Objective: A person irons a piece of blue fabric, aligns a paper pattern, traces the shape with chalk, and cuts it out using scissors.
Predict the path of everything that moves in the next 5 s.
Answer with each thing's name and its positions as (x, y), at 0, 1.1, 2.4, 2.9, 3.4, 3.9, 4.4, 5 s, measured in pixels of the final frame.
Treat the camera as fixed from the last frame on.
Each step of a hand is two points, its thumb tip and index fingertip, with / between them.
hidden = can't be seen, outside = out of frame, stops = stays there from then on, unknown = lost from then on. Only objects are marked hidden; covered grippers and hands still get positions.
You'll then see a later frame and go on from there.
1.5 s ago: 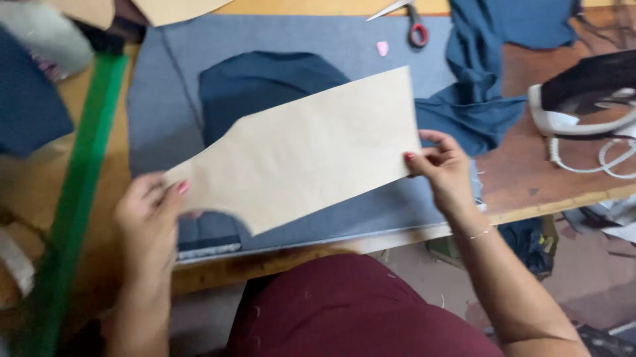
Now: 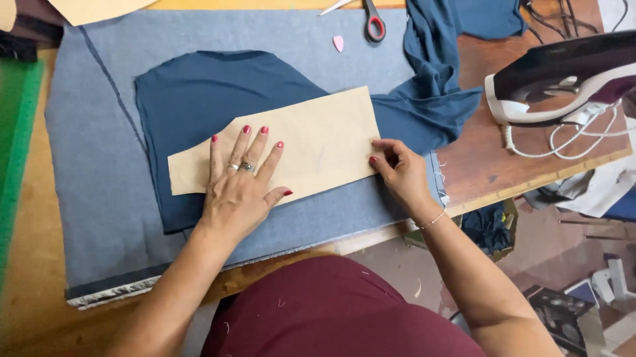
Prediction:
beige paper bodice pattern: (288, 149) (284, 147) (285, 147) (275, 146) (287, 145) (284, 143) (288, 148) (291, 149)
left hand: (286, 185)/(275, 140) (285, 187)/(281, 146) (302, 192)/(294, 152) (321, 202)/(327, 169) (278, 192)/(261, 145) (277, 184)/(259, 140) (273, 188)/(253, 143) (239, 181)/(217, 137)

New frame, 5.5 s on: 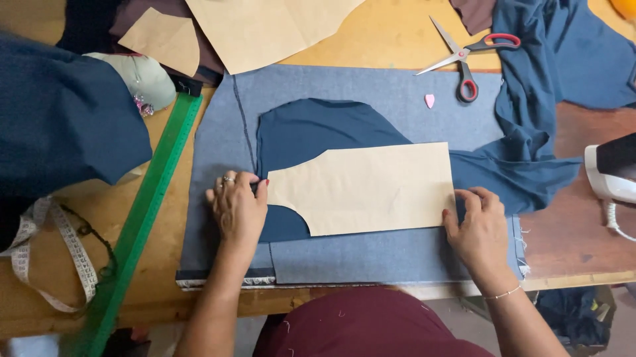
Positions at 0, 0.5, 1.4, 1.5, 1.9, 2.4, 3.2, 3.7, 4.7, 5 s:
left hand: (266, 183)/(255, 183) (264, 180)/(257, 183) (260, 187)/(259, 188) (248, 184)/(249, 186) (274, 208)/(281, 205) (284, 202)/(286, 205) (280, 204)/(284, 206) (285, 211)/(284, 213) (350, 227)/(341, 199) (348, 231)/(341, 195)
right hand: (448, 213)/(457, 196) outside (445, 204)/(472, 180) (443, 204)/(468, 181) (445, 208)/(472, 184) (444, 208)/(461, 186) (447, 207)/(457, 193) stops

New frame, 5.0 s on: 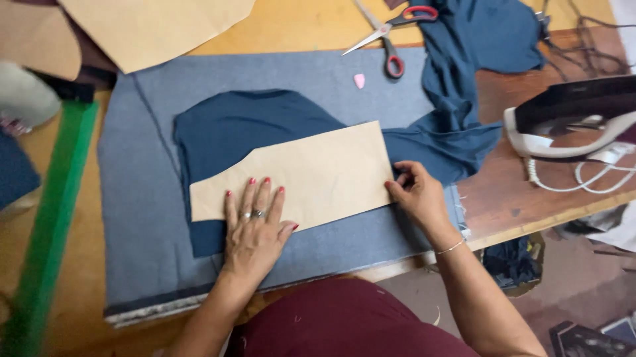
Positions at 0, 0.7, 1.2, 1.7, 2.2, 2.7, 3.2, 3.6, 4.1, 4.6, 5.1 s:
left hand: (294, 226)/(280, 190) (277, 222)/(272, 190) (256, 216)/(255, 193) (253, 216)/(257, 193) (268, 224)/(256, 192) (265, 225)/(253, 192) (264, 217)/(256, 189) (276, 225)/(259, 184) (273, 224)/(256, 187) (278, 213)/(267, 182) (300, 211)/(274, 176)
right hand: (389, 187)/(397, 170) (387, 187)/(396, 170) (388, 184)/(395, 169) (390, 184)/(396, 169) (389, 185)/(395, 172) (389, 187)/(395, 171) (392, 185)/(401, 169) (394, 185)/(401, 170) (390, 187)/(401, 169) (392, 178)/(402, 159) (361, 81)/(361, 74)

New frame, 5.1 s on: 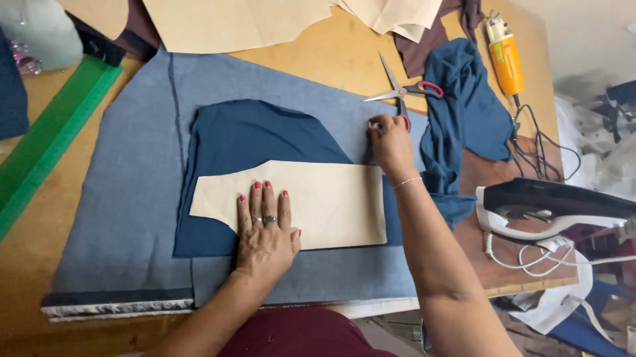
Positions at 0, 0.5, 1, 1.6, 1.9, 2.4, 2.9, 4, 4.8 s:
pink tailor's chalk: (376, 126) (281, 167) hidden hidden hidden (175, 212) (211, 189) (194, 172) hidden
left hand: (298, 230)/(284, 190) (302, 231)/(289, 191) (308, 233)/(301, 239) (300, 241)/(300, 250) (298, 233)/(300, 245) (303, 233)/(298, 224) (301, 230)/(292, 204) (290, 236)/(281, 200) (289, 240)/(282, 207)
right hand: (376, 128)/(377, 121) (291, 163)/(288, 152) (243, 236)/(241, 229) (247, 223)/(243, 223) (224, 220)/(222, 214) (178, 211)/(170, 203) (210, 193)/(206, 186) (200, 172)/(204, 179) (230, 176)/(230, 178)

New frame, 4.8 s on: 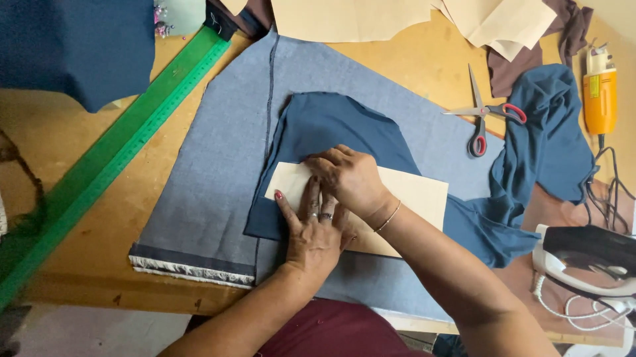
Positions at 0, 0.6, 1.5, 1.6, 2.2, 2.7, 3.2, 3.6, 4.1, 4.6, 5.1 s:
beige paper bodice pattern: (363, 208) (362, 209) (362, 210) (362, 208) (364, 206) (370, 204) stops
pink tailor's chalk: hidden hidden hidden hidden hidden hidden hidden (469, 221) (464, 210) (459, 199) hidden
left hand: (346, 237)/(346, 204) (354, 237)/(352, 196) (355, 238)/(353, 197) (354, 238)/(353, 197) (354, 239)/(352, 198) (357, 237)/(356, 195) (355, 237)/(355, 195) (356, 237)/(359, 195) (355, 236)/(356, 196) (359, 236)/(359, 196) (363, 235)/(362, 196)
right hand: (311, 166)/(309, 167) (350, 156)/(340, 156) (353, 160)/(346, 159) (356, 157)/(351, 156) (364, 165)/(363, 163) (386, 173)/(389, 168) (442, 187)/(440, 182) (470, 220)/(479, 216) (452, 198)/(460, 184) (464, 204)/(467, 199) (440, 223)/(451, 212)

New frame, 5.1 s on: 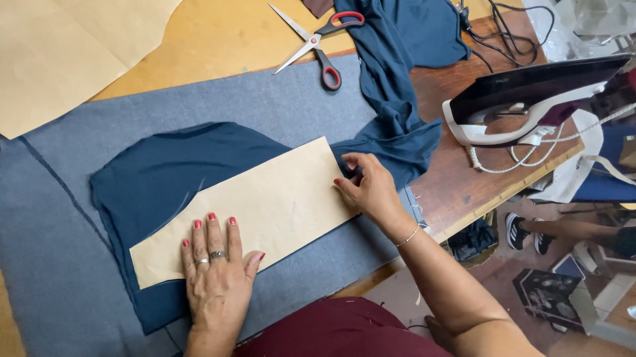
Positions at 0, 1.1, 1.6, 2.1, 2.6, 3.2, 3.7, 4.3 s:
beige paper bodice pattern: (256, 213) (257, 220) (259, 218) (259, 221) stops
left hand: (262, 251)/(232, 220) (264, 262)/(228, 227) (278, 259)/(252, 217) unknown
right hand: (338, 179)/(343, 161) (347, 195)/(347, 166) (344, 196)/(336, 172) (345, 194)/(339, 168) (279, 182)/(272, 176) (228, 190)/(220, 186) (323, 151)/(312, 153) (373, 150)/(369, 149)

